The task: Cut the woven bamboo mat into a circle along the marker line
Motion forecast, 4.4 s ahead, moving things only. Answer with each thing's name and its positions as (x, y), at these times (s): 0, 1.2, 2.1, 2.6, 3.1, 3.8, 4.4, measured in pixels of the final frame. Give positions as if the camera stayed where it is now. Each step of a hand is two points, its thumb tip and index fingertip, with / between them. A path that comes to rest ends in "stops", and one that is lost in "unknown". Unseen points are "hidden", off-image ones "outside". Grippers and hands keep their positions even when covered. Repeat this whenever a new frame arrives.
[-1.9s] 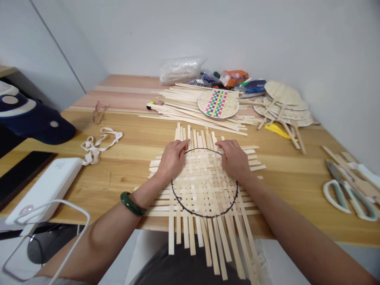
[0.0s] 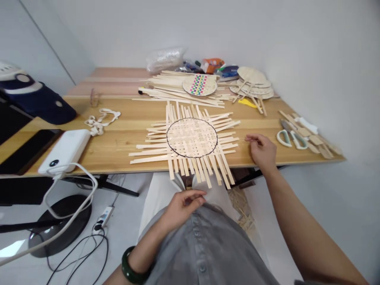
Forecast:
woven bamboo mat with black marker circle: (192, 138) (188, 148) (189, 149) (190, 149) (185, 151) stops
white-handled scissors: (290, 136) (290, 136) (289, 139) (303, 136) (257, 198) (229, 205) (226, 200)
left hand: (207, 199)/(208, 194) (198, 188)/(201, 195) (193, 183)/(194, 184) (190, 180)/(195, 180) (185, 187)/(189, 189) (204, 201)/(208, 201) (208, 208)/(210, 211)
right hand: (253, 141)/(246, 138) (247, 168)/(240, 165) (281, 133)/(294, 133) (292, 135)/(297, 138) (284, 221)/(240, 194) (229, 214)/(217, 203) (223, 205)/(212, 198)

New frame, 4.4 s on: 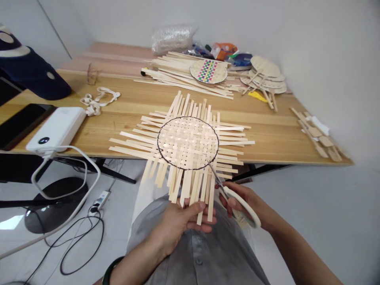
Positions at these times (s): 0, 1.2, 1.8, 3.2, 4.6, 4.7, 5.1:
woven bamboo mat with black marker circle: (188, 143) (189, 146) (189, 148) (192, 149) (191, 144) (191, 144) (198, 152)
white-handled scissors: (229, 195) (226, 197) (226, 197) (226, 197) (246, 205) (245, 204) (249, 192)
left hand: (209, 201)/(210, 204) (210, 208)/(210, 211) (211, 209)/(210, 213) (212, 213)/(212, 217) (159, 170)/(168, 171) (166, 169)/(172, 167) (191, 197)/(191, 201)
right hand: (227, 199)/(213, 192) (218, 198)/(211, 195) (215, 202)/(215, 198) (217, 198)/(214, 198) (242, 212)/(225, 202) (241, 211)/(224, 201) (238, 192)/(226, 190)

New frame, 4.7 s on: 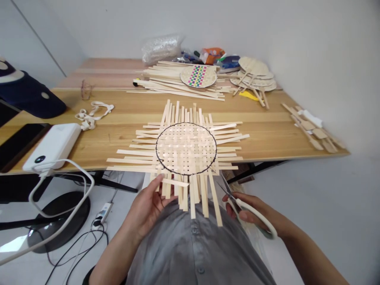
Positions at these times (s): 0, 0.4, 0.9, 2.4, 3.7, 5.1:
woven bamboo mat with black marker circle: (186, 149) (193, 157) (192, 158) (192, 162) (188, 161) (188, 160)
white-handled scissors: (240, 206) (241, 194) (245, 195) (245, 198) (244, 194) (242, 214)
left hand: (163, 177)/(169, 174) (188, 202)/(190, 207) (186, 189)/(191, 190) (188, 197)/(192, 193) (186, 196)/(190, 194) (188, 195)/(192, 191)
right hand: (239, 213)/(224, 204) (235, 193)/(224, 192) (237, 194)/(228, 192) (238, 200)/(231, 202) (238, 193)/(230, 198) (237, 202)/(211, 198)

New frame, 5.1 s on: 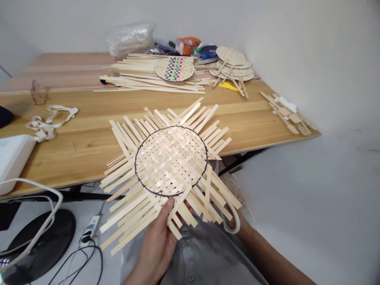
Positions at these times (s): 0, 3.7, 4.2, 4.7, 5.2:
white-handled scissors: (229, 208) (220, 198) (219, 181) (218, 183) (217, 185)
left hand: (174, 198)/(178, 192) (174, 203)/(181, 200) (174, 205)/(179, 202) (175, 201)/(182, 196) (175, 200)/(182, 195)
right hand: (223, 198)/(199, 197) (207, 195)/(202, 187) (214, 191)/(204, 180) unknown

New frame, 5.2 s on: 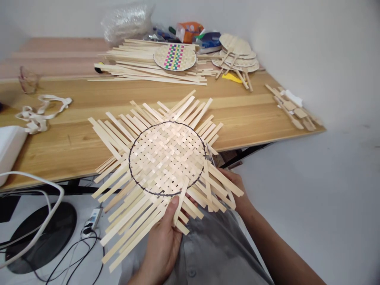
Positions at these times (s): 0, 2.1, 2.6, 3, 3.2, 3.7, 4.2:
woven bamboo mat with black marker circle: (167, 158) (170, 160) (172, 164) stops
left hand: (176, 195)/(182, 190) (176, 199)/(183, 194) (175, 203)/(181, 202) (174, 205)/(182, 207) (174, 205)/(181, 205) (174, 205)/(180, 201) (173, 205)/(179, 201)

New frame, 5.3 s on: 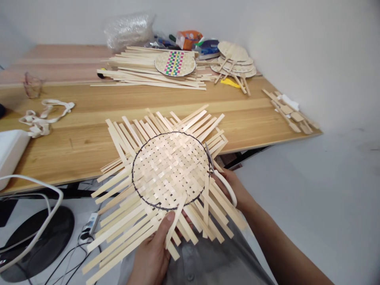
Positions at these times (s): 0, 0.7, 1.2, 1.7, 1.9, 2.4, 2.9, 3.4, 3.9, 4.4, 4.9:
white-handled scissors: (217, 175) (218, 176) (226, 177) (224, 172) (223, 172) (236, 185) (224, 178) (223, 177) (221, 177) (221, 177) (222, 172)
left hand: (170, 211)/(175, 207) (170, 212)/(177, 213) (168, 211)/(176, 212) (166, 213)/(172, 218) (167, 213)/(171, 217) (166, 212)/(170, 210) (166, 210)/(171, 207) (171, 210)/(174, 207) (172, 209)/(177, 208) (172, 210)/(177, 210) (171, 214)/(174, 215)
right hand: (203, 177)/(205, 180) (205, 176)/(217, 188) (214, 180)/(221, 187) (212, 173)/(222, 184) (212, 172)/(222, 184) (230, 187)/(225, 192) (214, 177)/(224, 196) (213, 176)/(220, 193) (212, 176)/(220, 191) (211, 180)/(220, 191) (212, 170)/(224, 189)

